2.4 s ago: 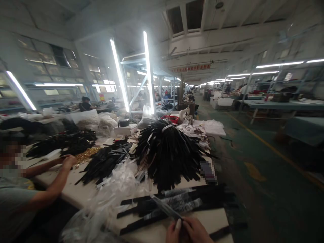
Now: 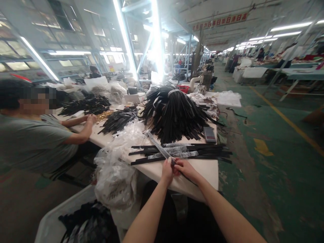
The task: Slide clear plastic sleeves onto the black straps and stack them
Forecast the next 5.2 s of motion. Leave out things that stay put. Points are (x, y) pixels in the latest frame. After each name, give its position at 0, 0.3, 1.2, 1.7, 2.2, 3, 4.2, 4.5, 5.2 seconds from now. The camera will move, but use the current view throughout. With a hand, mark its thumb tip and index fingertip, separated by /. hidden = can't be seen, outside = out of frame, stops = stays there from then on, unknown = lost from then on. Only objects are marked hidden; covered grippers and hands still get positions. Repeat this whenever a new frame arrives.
black strap: (174, 164) (175, 163) (181, 172) (171, 158) (174, 140) (178, 85) (228, 92) (196, 103) (186, 95)
clear plastic sleeve: (161, 148) (163, 148) (163, 147) (160, 140) (164, 128) (169, 85) (205, 93) (186, 104) (177, 93)
left hand: (170, 158)/(173, 160) (171, 159)/(175, 161) (174, 158)/(180, 160) (166, 148)/(174, 152) (169, 131)/(177, 136) (174, 80)/(181, 87) (201, 110)/(210, 119) (183, 99)/(195, 102) (181, 88)/(186, 95)
right hand: (174, 168)/(175, 171) (176, 169)/(177, 173) (175, 164)/(177, 173) (174, 162)/(175, 173) (177, 142)/(175, 150) (180, 83)/(181, 91) (221, 88)/(227, 98) (196, 101)/(201, 112) (188, 95)/(189, 104)

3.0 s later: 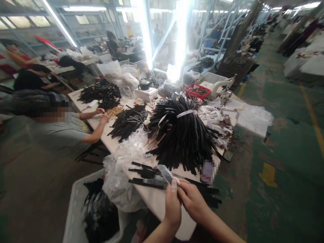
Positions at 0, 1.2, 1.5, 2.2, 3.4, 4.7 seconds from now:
black strap: (176, 186) outside (187, 214) (177, 219) (169, 197) (183, 213)
clear plastic sleeve: (167, 175) (203, 223) (179, 205) (169, 206) (166, 190) (171, 228)
left hand: (173, 179)/(180, 181) (190, 228)/(198, 229) (177, 196)/(190, 202) (174, 206)/(179, 208) (168, 186)/(172, 188) (171, 228)/(174, 223)
right hand: (177, 189)/(176, 198) (219, 228)/(221, 237) (188, 215)/(190, 224) (178, 220)/(176, 231) (173, 204)/(170, 212) (189, 188)/(184, 188)

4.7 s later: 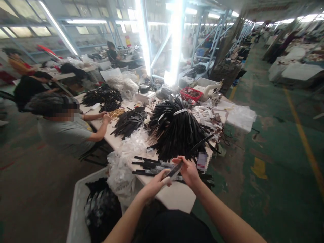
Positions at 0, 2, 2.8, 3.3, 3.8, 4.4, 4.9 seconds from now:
black strap: (178, 168) (159, 161) hidden hidden hidden hidden hidden
clear plastic sleeve: (171, 177) (159, 161) hidden hidden hidden hidden hidden
black strap: hidden (174, 155) (172, 163) (172, 168) (173, 169) (175, 166) (174, 166)
clear plastic sleeve: hidden (146, 144) (155, 148) (167, 157) (165, 156) (169, 150) (167, 148)
left hand: (171, 178)/(173, 178) (149, 144)/(148, 146) (154, 144)/(153, 143) (165, 156)/(167, 158) (165, 149)/(166, 151) (170, 149)/(172, 150) (168, 148)/(168, 149)
right hand: (183, 156)/(179, 158) (172, 163)/(172, 158) (166, 153)/(166, 148) (164, 158)/(164, 164) (167, 157)/(167, 157) (169, 152)/(168, 156) (171, 155)/(170, 158)

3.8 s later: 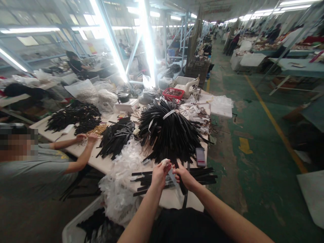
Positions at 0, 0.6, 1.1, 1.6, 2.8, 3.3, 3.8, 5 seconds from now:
black strap: (182, 181) (183, 177) (182, 177) (182, 177) (180, 179) (179, 177) (171, 173) (168, 171)
clear plastic sleeve: (169, 169) (171, 161) (169, 159) (169, 160) (168, 161) (163, 157) (160, 150) (156, 160)
left hand: (167, 161)/(168, 162) (173, 159)/(175, 160) (169, 159)/(170, 160) (171, 160)/(174, 162) (170, 161)/(172, 164) (160, 158)/(161, 159) (164, 164)/(166, 168) (164, 166)/(167, 166)
right hand: (172, 170)/(171, 169) (172, 163)/(172, 167) (175, 166)/(174, 169) (172, 165)/(172, 172) (171, 165)/(171, 172) (168, 169)/(170, 176) (167, 168)/(169, 176) (165, 170)/(169, 181)

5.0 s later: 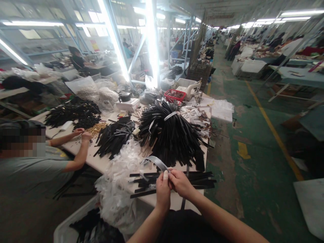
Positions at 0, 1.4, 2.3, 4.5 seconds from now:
black strap: (170, 174) (167, 176) (174, 168) (160, 160)
clear plastic sleeve: (158, 163) (164, 171) (173, 164) (160, 160)
left hand: (166, 169)/(168, 170) (162, 167)/(165, 166) (173, 180)/(174, 184) (149, 157)/(149, 156)
right hand: (167, 174)/(171, 185) (169, 176)/(170, 185) (179, 156)/(174, 161) (180, 154)/(175, 160)

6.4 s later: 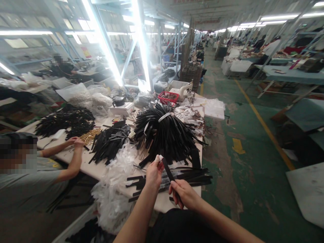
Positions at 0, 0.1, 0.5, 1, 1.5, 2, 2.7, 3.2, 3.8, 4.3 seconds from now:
black strap: (171, 179) (171, 179) (173, 176) (166, 171) (165, 177) (161, 176) (162, 177) (164, 176) (167, 173) (168, 176)
clear plastic sleeve: (159, 159) (159, 159) (166, 159) (156, 155) (157, 165) (146, 157) (156, 171) (159, 169) (159, 166) (162, 173)
left hand: (159, 156)/(160, 158) (159, 156)/(160, 158) (170, 164)/(171, 169) (162, 168)/(164, 171) (157, 164)/(163, 165) (156, 164)/(161, 168) (155, 166)/(160, 166) (157, 164)/(160, 164) (162, 165)/(164, 165) (153, 164)/(156, 163)
right hand: (171, 181)/(170, 194) (171, 181)/(170, 194) (171, 175)/(170, 187) (165, 174)/(166, 185) (163, 176)/(166, 186) (162, 179)/(163, 188) (162, 179)/(164, 189) (167, 178)/(167, 186) (168, 176)/(167, 183) (170, 179)/(171, 187)

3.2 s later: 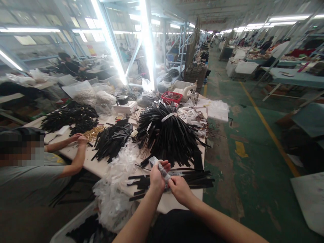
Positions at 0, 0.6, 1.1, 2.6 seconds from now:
clear plastic sleeve: (161, 169) (162, 167) (165, 174) (161, 184)
left hand: (161, 164)/(163, 165) (165, 166)/(167, 166) (156, 164)/(159, 163) (144, 173)/(145, 173)
right hand: (170, 180)/(170, 188) (171, 178)/(171, 185) (173, 181)/(174, 189) (169, 133)/(170, 133)

